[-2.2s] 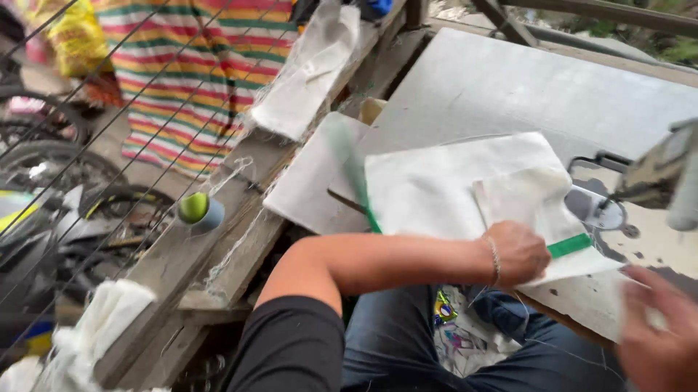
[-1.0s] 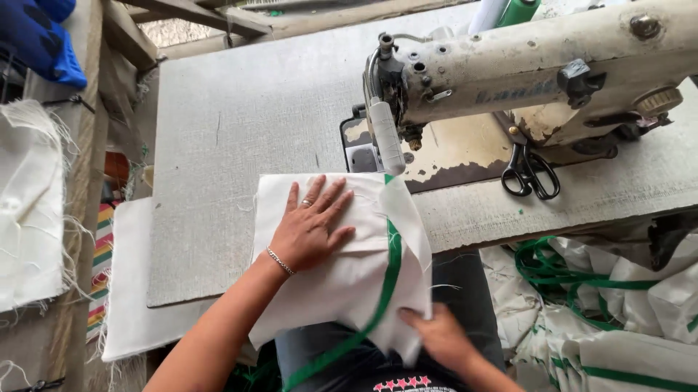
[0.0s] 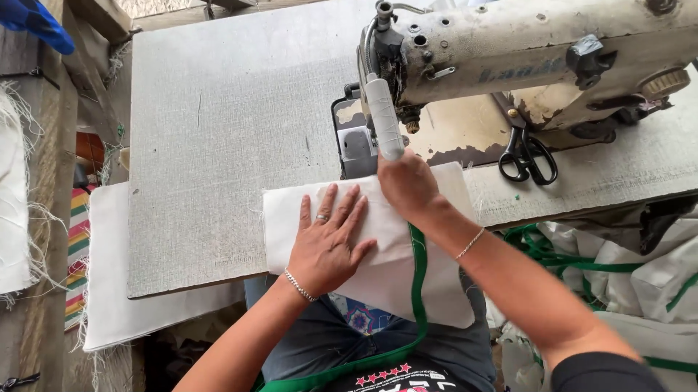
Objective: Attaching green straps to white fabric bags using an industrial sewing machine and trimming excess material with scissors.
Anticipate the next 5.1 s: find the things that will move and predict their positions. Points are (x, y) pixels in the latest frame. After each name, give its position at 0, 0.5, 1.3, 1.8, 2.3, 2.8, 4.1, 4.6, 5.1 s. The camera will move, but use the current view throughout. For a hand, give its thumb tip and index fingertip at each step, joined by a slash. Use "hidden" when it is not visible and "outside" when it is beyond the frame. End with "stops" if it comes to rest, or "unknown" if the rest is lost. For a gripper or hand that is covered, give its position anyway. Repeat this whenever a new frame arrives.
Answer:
white fabric bag panel: (376, 242) (406, 225) (406, 220) (414, 220) (414, 216) (422, 219) (424, 206) stops
green strap: (420, 305) (446, 287) (449, 290) (460, 291) (459, 290) (463, 288) (465, 296) (476, 303) (467, 335)
left hand: (377, 241)/(364, 200) (402, 199)/(388, 161) (378, 206)/(360, 162) (392, 211)/(370, 170) (390, 209)/(370, 161) (395, 211)/(371, 159) (403, 243)/(403, 221) (451, 339)/(439, 354) outside
right hand: (384, 168)/(391, 165) (438, 117)/(433, 124) (426, 189)/(429, 151) (434, 193)/(435, 151) (437, 191)/(444, 148) (442, 192)/(450, 145) (473, 299)/(481, 312) (469, 303)/(474, 312) outside/(382, 374)

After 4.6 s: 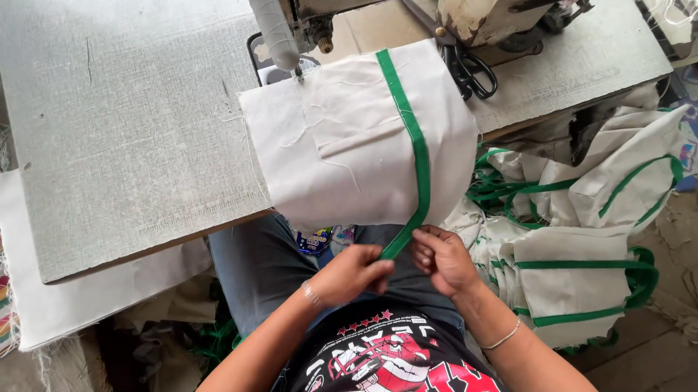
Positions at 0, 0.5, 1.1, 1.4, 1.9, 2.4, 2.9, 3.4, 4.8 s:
green strap: (412, 226) (393, 246) (344, 251) (342, 204) (322, 200) (329, 214) (333, 211) (337, 214) (345, 230)
left hand: (394, 266)/(384, 282) (341, 355)/(307, 361) (277, 246)/(250, 236) (274, 105)/(265, 112) (299, 114)/(293, 92) (312, 156)/(284, 97) (309, 149)/(281, 89) (310, 149)/(284, 86) (296, 169)/(296, 129)
right hand: (412, 232)/(417, 238) (344, 385)/(314, 304) (352, 266)/(344, 275) (354, 230)/(340, 241) (322, 222)/(313, 222) (312, 140)/(315, 90) (315, 141)/(314, 89) (316, 141)/(316, 89) (346, 245)/(346, 263)

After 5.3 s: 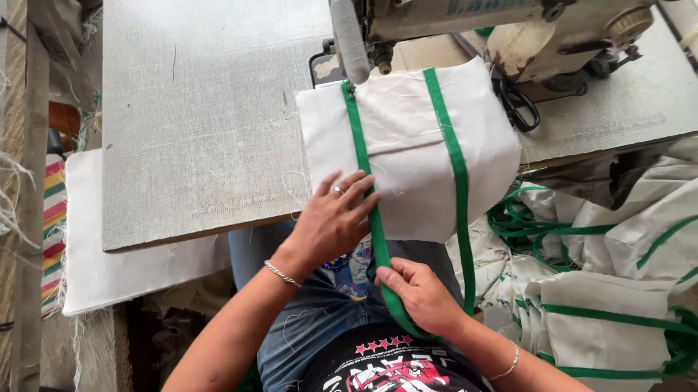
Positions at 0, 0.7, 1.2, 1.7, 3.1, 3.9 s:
white fabric bag panel: (406, 150) (399, 136) (403, 139) (404, 136) (402, 125) (401, 116)
green strap: (382, 253) (368, 248) (371, 251) (385, 250) (369, 198) (382, 221)
left hand: (370, 218)/(380, 195) (364, 205)/(368, 188) (373, 209)/(376, 193) (371, 215)/(376, 196) (344, 127)/(346, 111) (381, 217)/(378, 188)
right hand: (379, 269)/(381, 290) (389, 208)/(409, 221) (371, 177)/(366, 151) (374, 178)/(362, 162) (371, 125)/(360, 115) (381, 244)/(376, 268)

